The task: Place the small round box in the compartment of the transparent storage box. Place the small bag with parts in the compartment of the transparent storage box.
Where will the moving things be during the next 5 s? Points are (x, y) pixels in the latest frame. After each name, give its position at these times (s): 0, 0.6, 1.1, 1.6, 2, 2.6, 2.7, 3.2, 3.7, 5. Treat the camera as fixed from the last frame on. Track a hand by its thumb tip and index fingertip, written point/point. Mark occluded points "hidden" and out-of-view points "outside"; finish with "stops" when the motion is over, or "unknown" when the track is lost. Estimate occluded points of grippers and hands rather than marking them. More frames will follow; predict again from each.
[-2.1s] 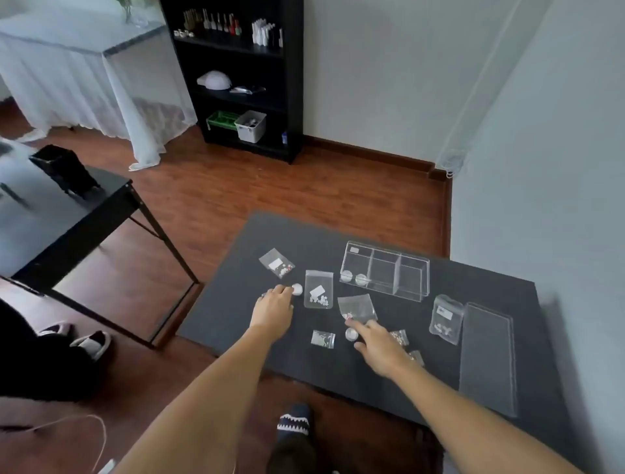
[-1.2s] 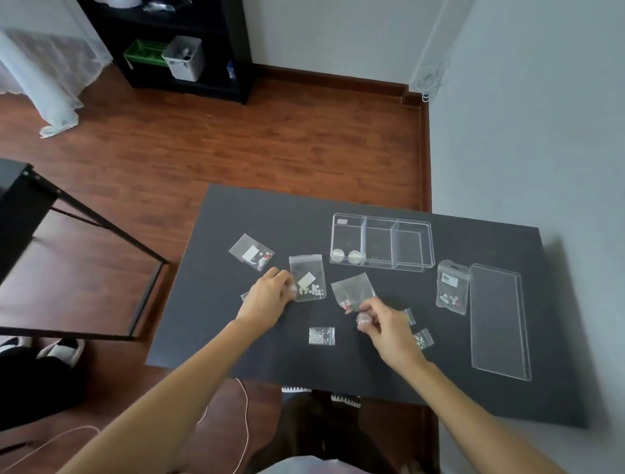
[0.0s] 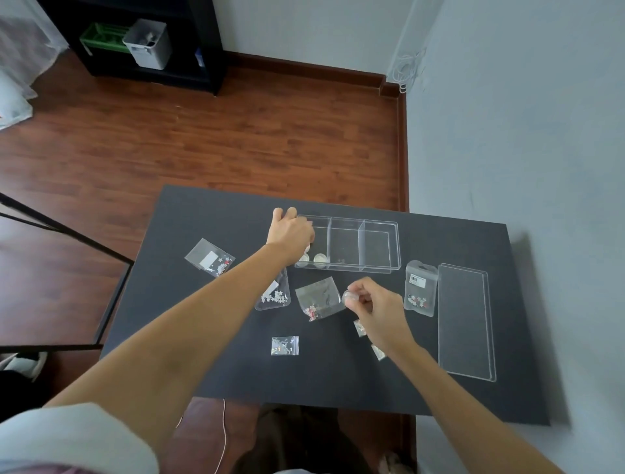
small round white-lidded box: (350, 297) (332, 240) (318, 245) stops
small bag of greenish parts: (360, 327) (360, 327) (360, 327) (360, 327) (360, 327) (374, 326) (373, 326) (366, 308) (346, 248) (332, 263)
small bag of greenish parts: (379, 351) (379, 351) (379, 351) (379, 351) (379, 351) (387, 348) (386, 347) (382, 350) (385, 310) (369, 259)
left hand: (298, 237)/(309, 238) (303, 255)/(297, 230) (302, 254)/(296, 231) (303, 253)/(296, 231) (327, 272)/(330, 246) (363, 328)/(385, 311) (363, 327)/(381, 315) (366, 298)/(366, 300) (346, 234)/(344, 238) (268, 251)/(274, 241)
right hand: (350, 296)/(348, 298) (331, 237)/(332, 233) (325, 236)/(318, 236) (327, 242)/(317, 235) (384, 282)/(380, 271) (384, 356)/(400, 334) (384, 356)/(398, 334) (388, 353)/(397, 351) (403, 310)/(398, 314) (381, 254)/(379, 256)

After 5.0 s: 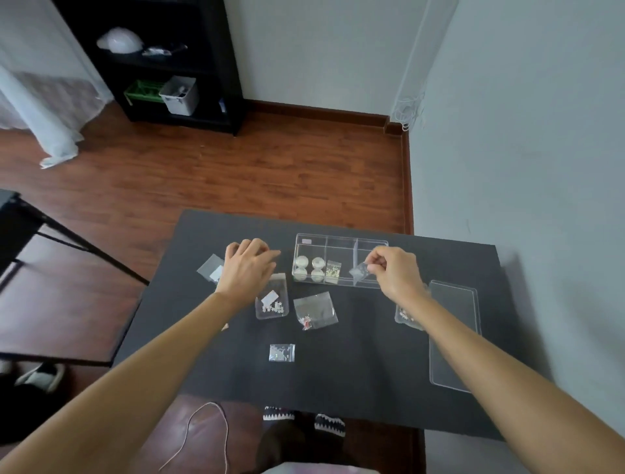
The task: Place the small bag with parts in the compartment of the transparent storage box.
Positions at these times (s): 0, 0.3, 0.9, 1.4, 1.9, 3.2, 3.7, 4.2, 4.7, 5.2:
small bag of greenish parts: (359, 272) (332, 269) (346, 274) (344, 276) (345, 274) (345, 274) (345, 274) hidden hidden hidden
small bag of orange parts: (225, 326) (225, 326) (220, 324) (222, 330) (263, 281) (333, 273) stops
small bag of silver parts: (282, 353) (282, 353) (282, 353) (282, 353) (282, 352) (360, 327) (367, 277) (346, 269) stops
labelled bag of white parts: (272, 297) (272, 297) (272, 297) (272, 297) (272, 297) (272, 297) (272, 297) (272, 297) (267, 306) (298, 282)
left hand: (269, 263)/(275, 254) (205, 329)/(212, 314) (217, 328)/(215, 316) (212, 325)/(215, 323) (251, 275)/(258, 275) (321, 257)/(333, 261) (311, 255)/(312, 242) (277, 304)/(271, 268) (256, 296)/(266, 282) (284, 265)/(293, 266)
right hand: (370, 266)/(367, 268) (340, 259)/(334, 263) (357, 263)/(348, 264) (349, 258)/(340, 259) (280, 355)/(291, 337) (366, 329)/(369, 335) (378, 276)/(377, 279) (354, 258)/(352, 260) (353, 264)/(351, 263) (404, 265)/(401, 254)

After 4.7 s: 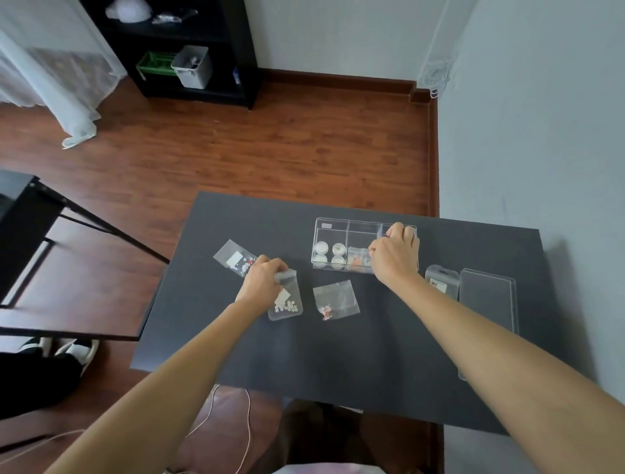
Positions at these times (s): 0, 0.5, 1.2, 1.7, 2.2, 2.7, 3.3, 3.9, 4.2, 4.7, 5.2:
labelled bag of white parts: (285, 296) (316, 274) (401, 250) (402, 256) (400, 257) (398, 255) hidden hidden hidden hidden hidden
rounded labelled bag of pink parts: (441, 282) (441, 282) (441, 282) (437, 293) (441, 291) (430, 244) (393, 249) stops
labelled bag of multicoloured parts: (235, 258) (235, 258) (235, 258) (235, 258) (235, 258) (235, 258) (235, 258) (235, 258) (235, 258) (235, 258) (246, 266)
left hand: (274, 285)/(284, 269) (303, 254)/(313, 255) (383, 234)/(394, 231) (383, 245)/(407, 238) (378, 255)/(395, 240) (366, 252)/(363, 224) (347, 256)/(319, 228) (348, 256)/(320, 230) (346, 255)/(319, 228) (258, 257)/(246, 234) (233, 271)/(241, 263)
right hand: (377, 251)/(375, 249) (434, 253)/(432, 241) (424, 304)/(445, 266) (425, 307)/(445, 264) (449, 300)/(439, 271) (438, 244)/(439, 223) (402, 253)/(391, 236) (388, 257)/(399, 237) (396, 251)/(401, 235) (345, 289)/(344, 283) (324, 315)/(329, 295)

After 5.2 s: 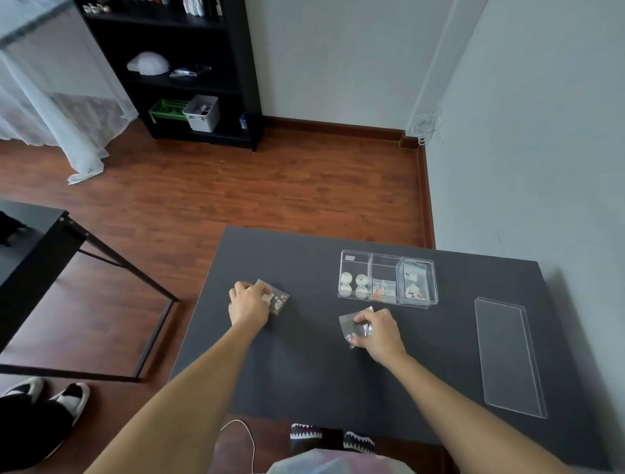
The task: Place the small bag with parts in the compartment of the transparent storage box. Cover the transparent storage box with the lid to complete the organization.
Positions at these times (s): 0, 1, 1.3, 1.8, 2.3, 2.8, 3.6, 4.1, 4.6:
labelled bag of multicoloured parts: (272, 297) (389, 272) (412, 280) (413, 283) hidden hidden hidden hidden hidden
clear bag of red-pink parts: (355, 326) (446, 310) (466, 305) (462, 299) (421, 283) (410, 284) (419, 280) stops
transparent rectangular lid: (510, 356) (510, 356) (510, 356) (510, 356) (510, 356) (510, 356) (510, 356) (510, 356) (532, 333)
left hand: (262, 302)/(269, 293) (385, 269)/(391, 268) (408, 272)/(416, 267) (409, 284)/(415, 273) (389, 286)/(372, 262) (404, 292)/(369, 263) (476, 310)/(476, 283) (481, 314)/(487, 293) (468, 280)/(491, 277)
right hand: (353, 343)/(356, 324) (452, 312)/(457, 311) (478, 306)/(478, 304) (475, 298)/(471, 296) (432, 281)/(422, 281) (422, 287)/(412, 280) (502, 358)/(508, 345) (503, 414)/(508, 414) (575, 394)/(563, 389)

